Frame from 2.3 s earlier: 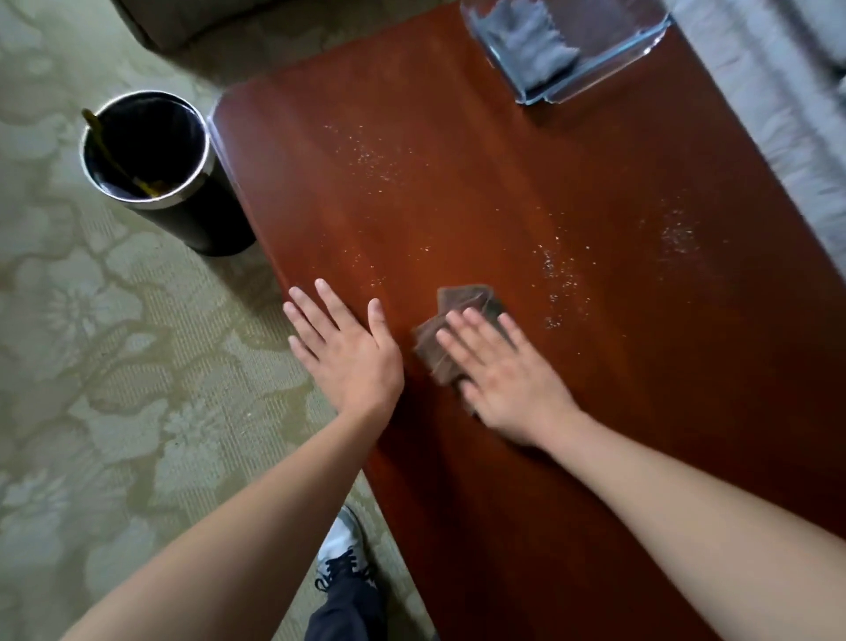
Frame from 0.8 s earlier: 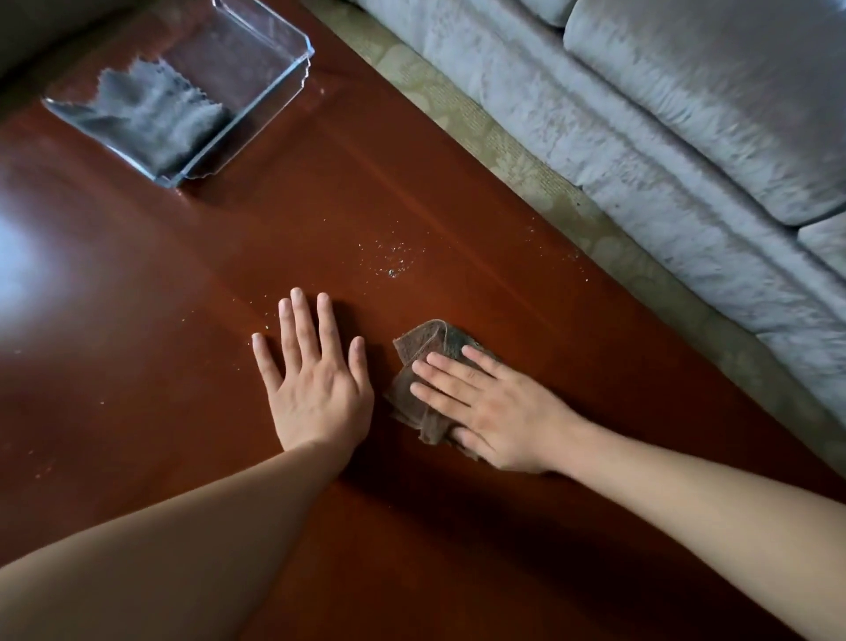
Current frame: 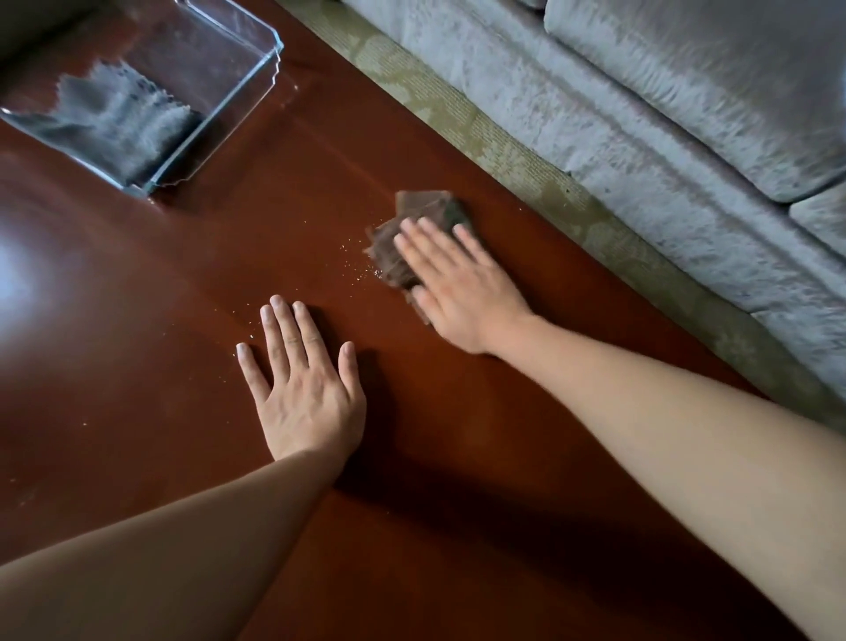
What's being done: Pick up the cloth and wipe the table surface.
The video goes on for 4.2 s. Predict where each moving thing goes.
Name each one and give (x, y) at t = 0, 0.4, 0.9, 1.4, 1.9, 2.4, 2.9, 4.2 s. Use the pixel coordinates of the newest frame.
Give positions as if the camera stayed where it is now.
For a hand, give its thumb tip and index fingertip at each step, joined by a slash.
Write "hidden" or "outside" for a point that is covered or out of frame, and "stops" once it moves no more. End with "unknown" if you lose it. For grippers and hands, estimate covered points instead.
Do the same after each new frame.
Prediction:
brown cloth: (420, 244) (504, 205) (416, 208) (216, 350) (250, 339) outside (181, 452) outside
left hand: (339, 344)/(288, 309) (341, 344)/(289, 309) (329, 341)/(278, 306) (33, 542)/outside outside outside/(38, 618) outside/(34, 611) outside
right hand: (416, 282)/(411, 230) (483, 205)/(514, 168) (401, 229)/(417, 180) (206, 388)/(212, 320) (228, 378)/(251, 308) outside (162, 495)/(186, 417) outside

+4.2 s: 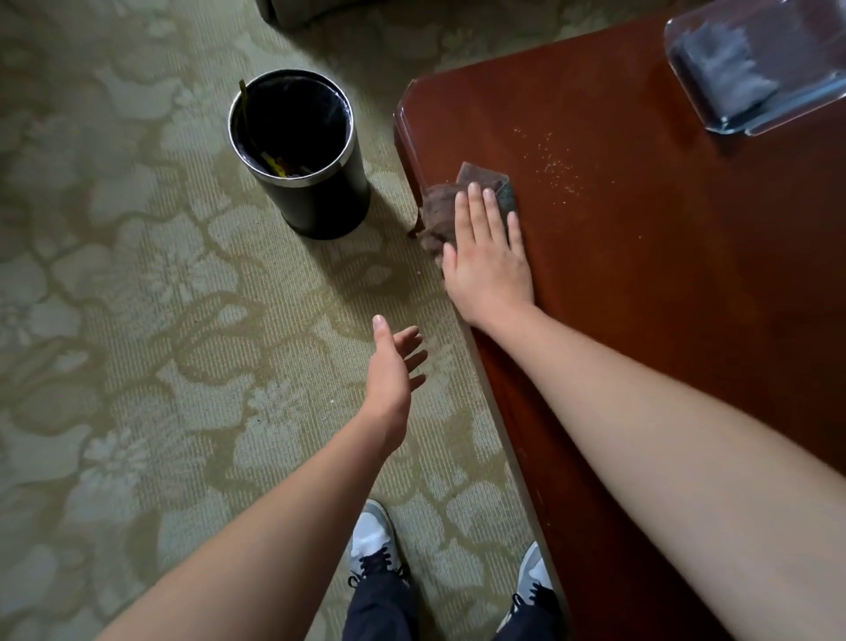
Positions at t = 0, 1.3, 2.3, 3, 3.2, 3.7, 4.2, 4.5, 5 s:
brown cloth: (467, 215) (670, 214) (558, 172) (593, 212) (555, 264) (439, 164) (439, 113) (604, 217) (495, 113)
left hand: (378, 318)/(420, 327) (447, 241)/(436, 272) (432, 257)/(433, 264) (430, 278)/(437, 284) (429, 296)/(455, 287) (426, 280)/(446, 292) (413, 236)/(425, 251) (410, 233)/(420, 246) (411, 231)/(418, 248)
right hand: (450, 245)/(469, 195) (645, 227)/(673, 196) (535, 189)/(561, 154) (579, 238)/(590, 193) (542, 295)/(550, 246) (430, 194)/(424, 147) (432, 138)/(438, 96) (581, 236)/(613, 203) (482, 127)/(493, 92)

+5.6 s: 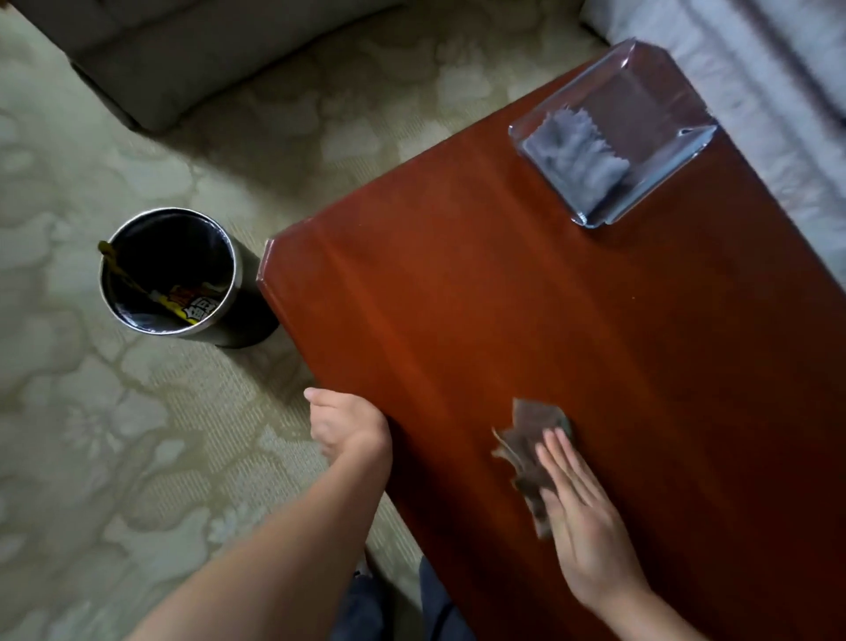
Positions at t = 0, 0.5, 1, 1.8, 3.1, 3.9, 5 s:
brown cloth: (534, 456) (465, 377) (400, 294) (439, 170) (286, 260) (366, 205) (474, 373)
left hand: (302, 394)/(322, 400) (304, 393)/(322, 401) (295, 375)/(311, 381) (288, 365)/(307, 369) (291, 363)/(317, 370) (287, 365)/(317, 371) (406, 338)/(384, 295)
right hand: (546, 482)/(543, 439) (437, 403)/(462, 357) (385, 328)/(385, 281) (417, 182)/(430, 141) (273, 299)/(266, 289) (347, 226)/(347, 180) (480, 417)/(465, 365)

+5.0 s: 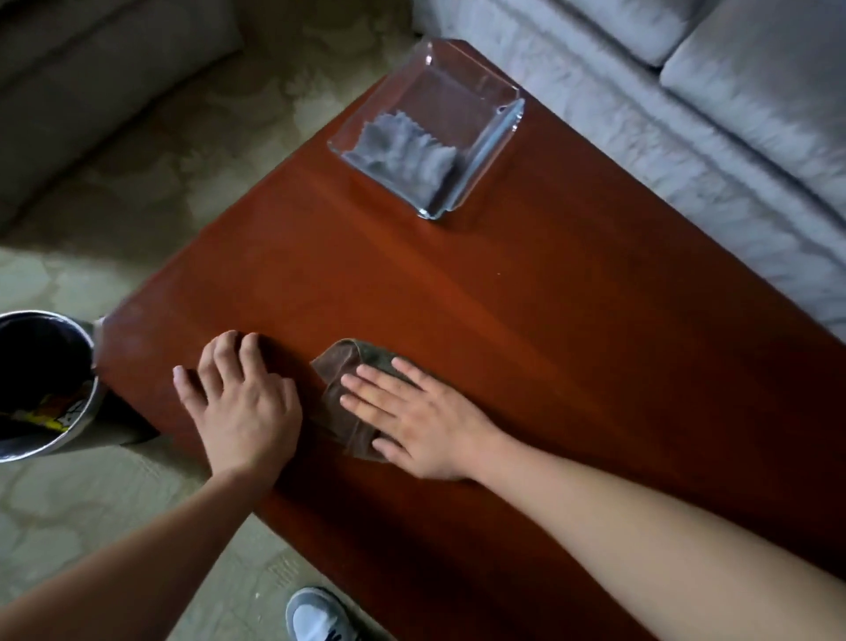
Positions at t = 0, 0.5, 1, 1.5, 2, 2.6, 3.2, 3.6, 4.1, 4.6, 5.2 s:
brown cloth: (362, 394) (594, 192) (714, 235) (619, 254) (666, 215) (692, 347) (418, 364) (550, 390) (227, 232) (191, 307) (154, 342)
left hand: (276, 381)/(244, 343) (468, 303)/(460, 270) (554, 258)/(545, 237) (552, 257)/(544, 237) (552, 256)/(543, 236) (561, 258)/(559, 244) (253, 292)/(255, 279) (212, 254)/(196, 236) (130, 222)/(188, 257) (112, 260)/(167, 282) (71, 286)/(126, 295)
right hand: (379, 437)/(351, 388) (576, 214)/(587, 183) (704, 250)/(703, 225) (613, 290)/(604, 248) (656, 242)/(661, 210) (669, 371)/(684, 340) (396, 405)/(417, 349) (511, 402)/(555, 376) (192, 255)/(216, 204) (201, 352)/(191, 304) (147, 403)/(137, 346)

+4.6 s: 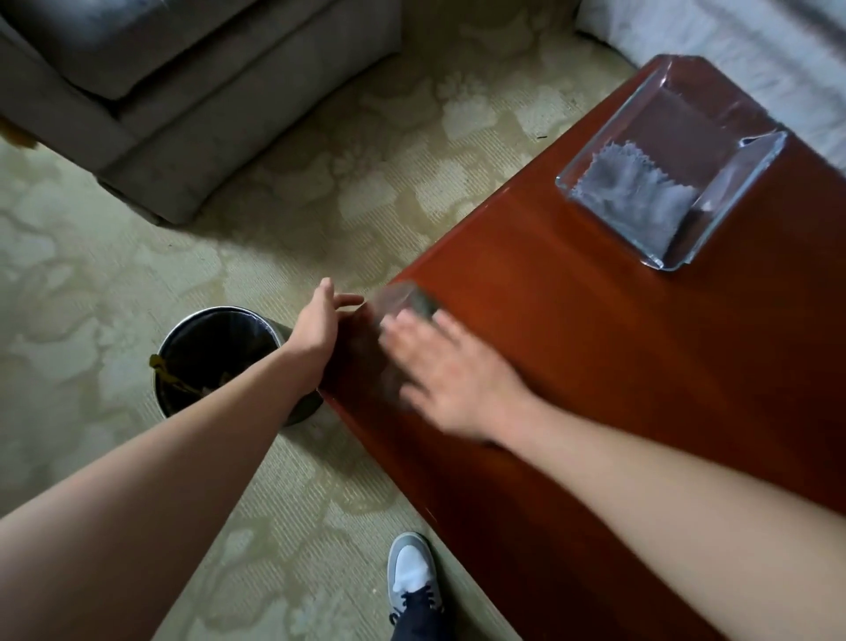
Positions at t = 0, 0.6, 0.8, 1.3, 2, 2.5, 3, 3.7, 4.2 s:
brown cloth: (397, 337) (367, 373) (501, 376) (567, 513) outside outside outside (648, 360) (509, 216)
left hand: (327, 282)/(368, 306) (299, 307)/(333, 315) (362, 325)/(338, 308) (457, 430)/(461, 396) outside outside (784, 588)/(786, 545) (517, 298)/(509, 266) (443, 238)/(438, 251)
right hand: (406, 385)/(394, 333) (361, 431)/(352, 371) (487, 419)/(494, 362) (512, 547)/(539, 483) outside outside outside (585, 382)/(628, 343) (459, 251)/(484, 207)

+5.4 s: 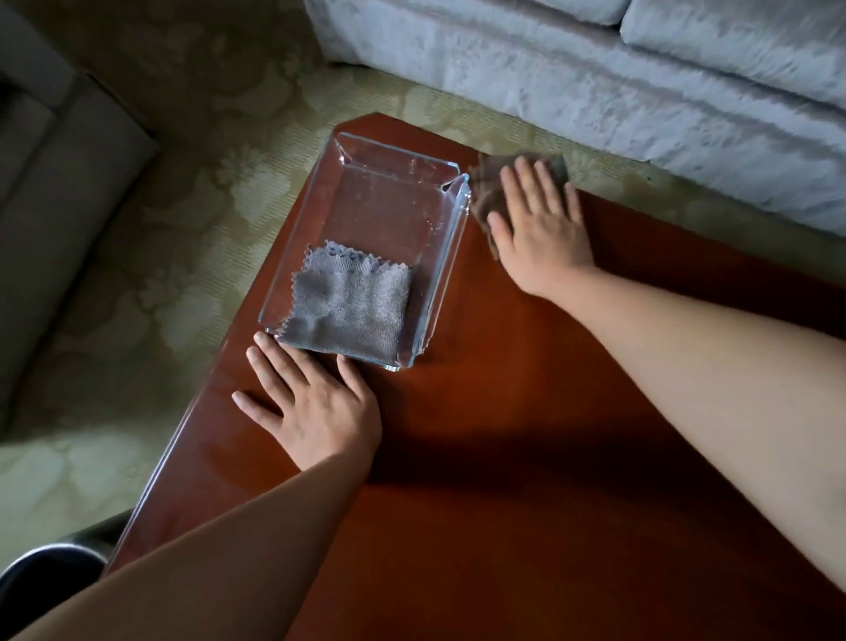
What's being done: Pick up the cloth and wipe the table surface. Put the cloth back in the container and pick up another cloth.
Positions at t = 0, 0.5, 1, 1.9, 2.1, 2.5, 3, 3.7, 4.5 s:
brown cloth: (520, 198) (547, 317) (319, 508) (344, 505) (344, 505) (344, 505) (275, 393) (312, 298) (345, 148)
clear plastic container with gray cloth: (368, 251) (368, 251) (368, 251) (567, 342) (645, 397) (635, 398) stops
left hand: (333, 362)/(267, 344) (332, 360)/(273, 344) (268, 352)/(250, 325) (449, 391)/(463, 382) (526, 445)/(539, 432) (296, 376)/(293, 358) (156, 358)/(202, 366) (231, 274)/(254, 295) (256, 242)/(281, 269)
right hand: (494, 210)/(510, 167) (514, 345)/(545, 301) (325, 509)/(339, 449) (597, 435)/(602, 421) (669, 493)/(675, 474) (451, 524)/(460, 473) (237, 442)/(228, 383) (315, 339)/(285, 291) (337, 169)/(329, 137)

